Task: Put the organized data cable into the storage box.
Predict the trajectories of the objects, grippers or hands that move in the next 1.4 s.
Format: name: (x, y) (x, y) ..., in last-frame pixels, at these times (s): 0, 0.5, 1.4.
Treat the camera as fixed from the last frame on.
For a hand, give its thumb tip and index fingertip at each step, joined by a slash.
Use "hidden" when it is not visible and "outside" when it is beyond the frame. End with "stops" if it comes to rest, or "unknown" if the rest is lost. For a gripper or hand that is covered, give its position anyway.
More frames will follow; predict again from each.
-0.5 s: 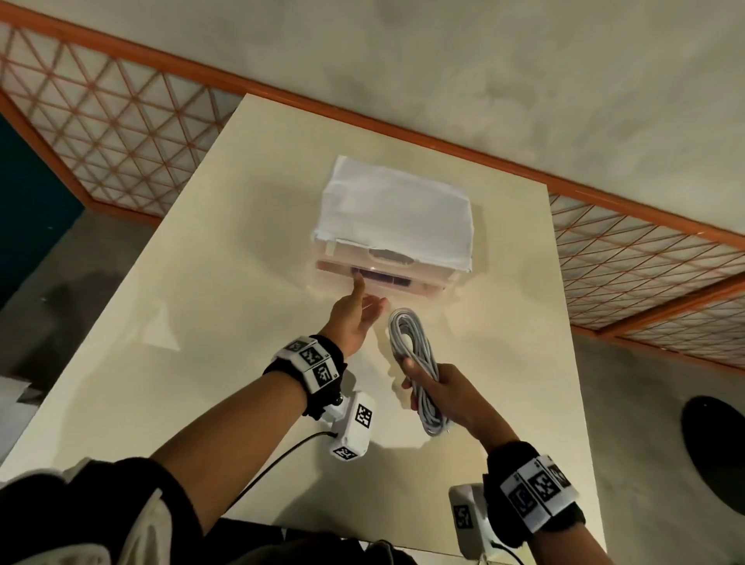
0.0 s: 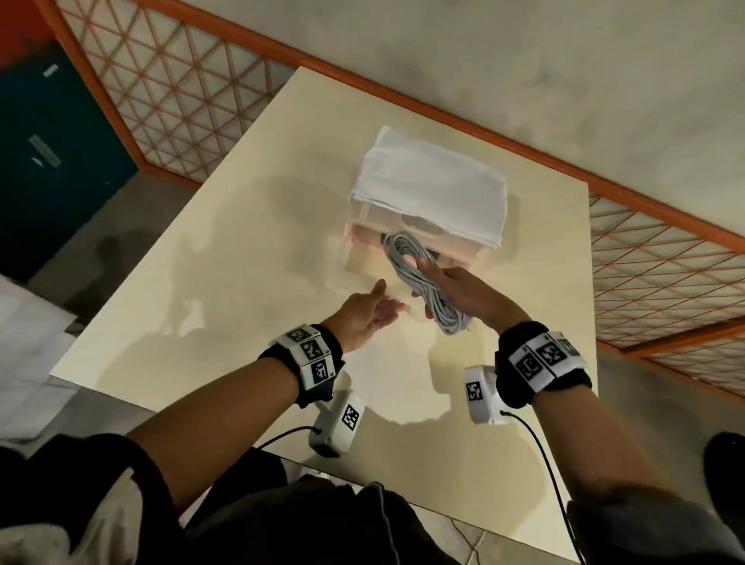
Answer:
coiled grey data cable: (426, 281) (422, 272) (416, 261)
right hand: (419, 257)/(412, 294) (411, 246)/(408, 267) (403, 254)/(431, 240)

